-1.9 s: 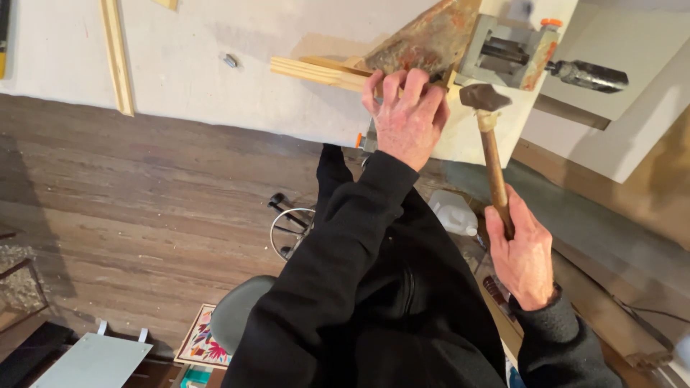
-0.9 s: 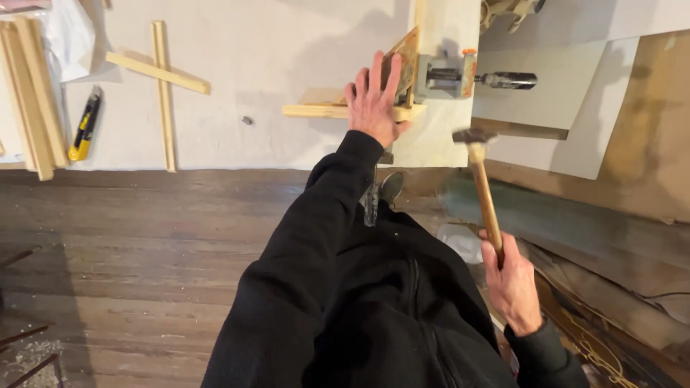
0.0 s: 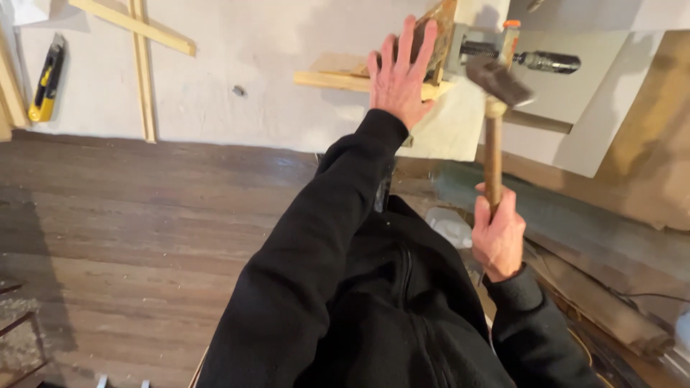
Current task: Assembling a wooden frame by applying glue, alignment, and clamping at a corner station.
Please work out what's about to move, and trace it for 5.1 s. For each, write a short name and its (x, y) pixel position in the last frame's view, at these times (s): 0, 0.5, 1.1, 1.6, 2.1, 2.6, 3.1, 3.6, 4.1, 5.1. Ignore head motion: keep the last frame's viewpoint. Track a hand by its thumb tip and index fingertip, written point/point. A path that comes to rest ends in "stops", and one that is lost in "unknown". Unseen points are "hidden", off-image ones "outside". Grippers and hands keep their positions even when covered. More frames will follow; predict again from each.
wooden-handled hammer: (494, 140) (472, 136) (465, 139) (505, 141) outside hidden hidden hidden hidden hidden
black clamp screw handle: (551, 63) (551, 63) (551, 63) (551, 63) (551, 63) (551, 63) (549, 79) (561, 72) (584, 68) (571, 90)
black clamp screw handle: (383, 194) (383, 194) (383, 194) (383, 194) (383, 194) (391, 206) (390, 200) (394, 197) (394, 198) (402, 195)
left hand: (431, 105)/(428, 30) (429, 104)/(432, 27) (432, 100)/(433, 24) (431, 100)/(432, 21) (425, 119)/(418, 41) (415, 213)/(395, 195) (409, 195)/(395, 213) (409, 197)/(391, 211) (402, 204)/(382, 212) (410, 204)/(394, 193)
right hand: (482, 198)/(487, 184) (473, 196)/(476, 187) (472, 195)/(477, 191) (497, 200)/(498, 190) (587, 7)/outside outside (529, 109)/(547, 115) (542, 88)/(547, 79) (573, 59)/(574, 94) (592, 84)/(569, 106)

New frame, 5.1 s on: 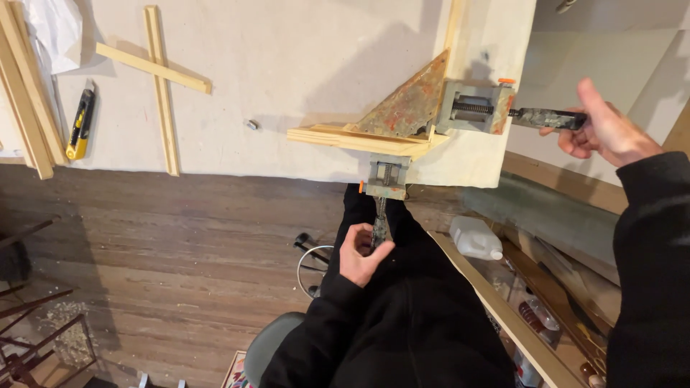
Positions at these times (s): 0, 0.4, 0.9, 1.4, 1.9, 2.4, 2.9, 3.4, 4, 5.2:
paint-stained triangular block: (411, 105) (411, 105) (411, 105) (411, 105) (353, 75) (310, 102) stops
black clamp screw handle: (552, 119) (552, 114) (541, 118) (524, 116) stops
black clamp screw handle: (381, 234) (386, 239) (380, 246) stops
L-shaped wooden frame half: (452, 32) (452, 32) (452, 32) (452, 32) (452, 32) (420, 81) (421, 87) (404, 139) (399, 258) (390, 284)
left hand: (388, 243)/(375, 231) (386, 245)/(391, 235) (374, 237)/(391, 248) (404, 175)/(370, 139) (366, 114)/(337, 71) (372, 154)/(360, 136) (374, 154)/(363, 128) (350, 180)/(347, 160) (375, 253)/(365, 223) (376, 274)/(353, 246)
right hand: (579, 109)/(558, 130) (564, 115)/(559, 115) (547, 131)/(559, 125) (556, 123)/(571, 124) (467, 122)/(474, 114) (421, 85)/(439, 75) (418, 76)/(435, 62) (409, 73)/(405, 58) (465, 220)/(438, 176) (412, 288)/(455, 195)

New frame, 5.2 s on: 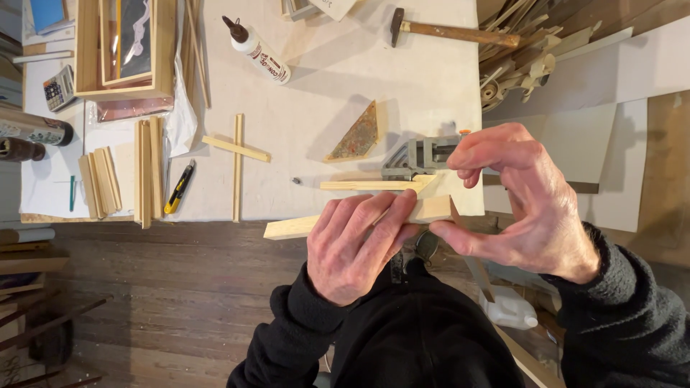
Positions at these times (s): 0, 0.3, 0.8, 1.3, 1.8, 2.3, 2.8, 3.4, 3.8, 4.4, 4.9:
L-shaped wooden frame half: (429, 210) (432, 212) (439, 202) (438, 197) (439, 214) (439, 218) (441, 229) (367, 222) (166, 204) (145, 175) (181, 156)
short wooden strip: (236, 149) (236, 149) (236, 149) (236, 149) (236, 149) (236, 149) (236, 149) (236, 149) (236, 149) (218, 114) (256, 99)
left hand: (415, 225)/(407, 191) (417, 228)/(410, 195) (414, 231)/(404, 198) (406, 223)/(396, 195) (414, 232)/(404, 202) (409, 236)/(399, 205) (413, 242)/(401, 211) (348, 229)/(337, 199) (165, 264)/(151, 254) (184, 238)/(168, 236) (203, 221)/(190, 215)
right hand: (440, 231)/(468, 152) (467, 199)/(500, 139) (484, 263)/(483, 194) (473, 305)/(508, 222) (495, 324)/(454, 199) (518, 334)/(476, 209) (525, 326)/(464, 199) (515, 215)/(508, 211) (503, 205)/(502, 212) (248, 146)/(236, 117) (254, 131)/(258, 105)

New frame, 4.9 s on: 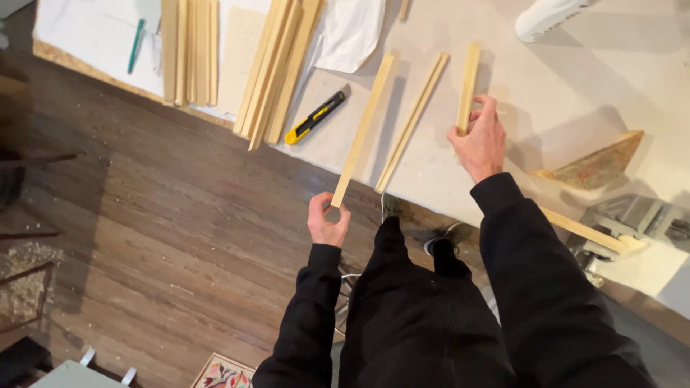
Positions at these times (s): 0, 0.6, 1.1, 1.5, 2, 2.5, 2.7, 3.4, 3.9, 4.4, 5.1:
L-shaped wooden frame half: (361, 131) (380, 123) (436, 143) stops
short wooden strip: (468, 89) (476, 119) stops
yellow and black utility knife: (316, 116) (316, 116) (342, 126) (473, 218) outside outside outside outside outside outside outside
left hand: (343, 205)/(332, 196) (355, 195)/(341, 184) (332, 149)/(328, 124) (456, 225)/(453, 195) (663, 294)/outside (627, 281)/(659, 268) (629, 281)/(664, 267) (624, 278)/(655, 265) (623, 278)/(653, 264) (620, 276)/(649, 264) (616, 278)/(648, 263)
right hand: (454, 129)/(476, 101) (458, 204)/(456, 193) (504, 272)/(511, 276) (613, 313)/(634, 284) outside outside outside (678, 300)/outside (676, 301)/outside (675, 305)/outside (660, 304)/(677, 297)

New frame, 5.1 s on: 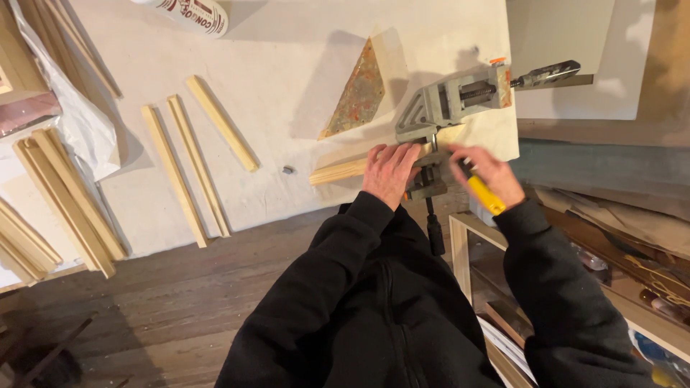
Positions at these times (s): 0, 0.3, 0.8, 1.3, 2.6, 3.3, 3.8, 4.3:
long grooved wooden strip: (199, 166) (199, 166) (199, 166) (199, 166) (199, 166) (201, 178) (164, 213) (23, 271)
short wooden strip: (222, 123) (222, 123) (222, 123) (222, 123) (222, 123) (230, 131) (252, 133) (205, 225)
yellow and black utility knife: (478, 185) (483, 185) (533, 201) (358, 297) (79, 249) stops
left hand: (414, 172)/(417, 145) (414, 172)/(417, 146) (428, 182)/(422, 148) (353, 269)/(354, 265) (235, 254)/(243, 263) (240, 228)/(229, 227) (178, 253)/(168, 248) (77, 256)/(49, 222)
right hand: (458, 171)/(457, 157) (460, 165)/(461, 157) (496, 188)/(495, 177) (399, 263)/(399, 251) (230, 140)/(237, 136) (253, 168)/(267, 159) (303, 167)/(306, 148) (228, 197)/(219, 183)

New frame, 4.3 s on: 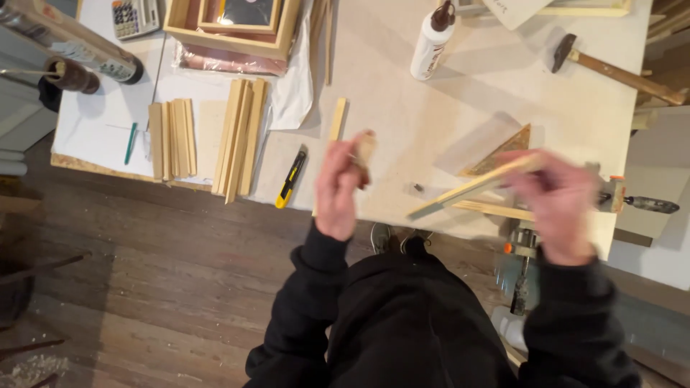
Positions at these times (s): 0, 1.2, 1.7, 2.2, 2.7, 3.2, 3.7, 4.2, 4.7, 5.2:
long grooved wooden strip: (363, 156) (355, 197) (355, 194) (355, 193) (355, 195) (313, 216) (278, 259) (272, 247) (272, 248) (282, 219)
short wooden strip: (474, 185) (426, 177) (428, 183) (430, 181) (428, 181) (347, 195) (326, 225) (328, 204) (332, 211) (350, 210)
white glue bottle: (433, 42) (433, 42) (433, 42) (433, 42) (433, 42) (433, 42) (418, 67) (452, 80) (507, 102) (478, 93)
left hand: (353, 167)/(367, 135) (412, 198)/(408, 164) (414, 197)/(408, 167) (416, 199)/(409, 168) (415, 199)/(406, 169) (352, 201)/(343, 175) (329, 232)/(319, 207) (328, 217)/(321, 190) (332, 221)/(327, 194) (348, 221)/(351, 188)
right hand: (505, 174)/(504, 162) (422, 172)/(428, 155) (422, 178)/(430, 164) (422, 179)/(430, 162) (419, 180)/(428, 163) (422, 91)/(379, 104) (414, 56)/(407, 54) (501, 61)/(522, 32) (496, 98)/(497, 83) (477, 94)/(466, 75)

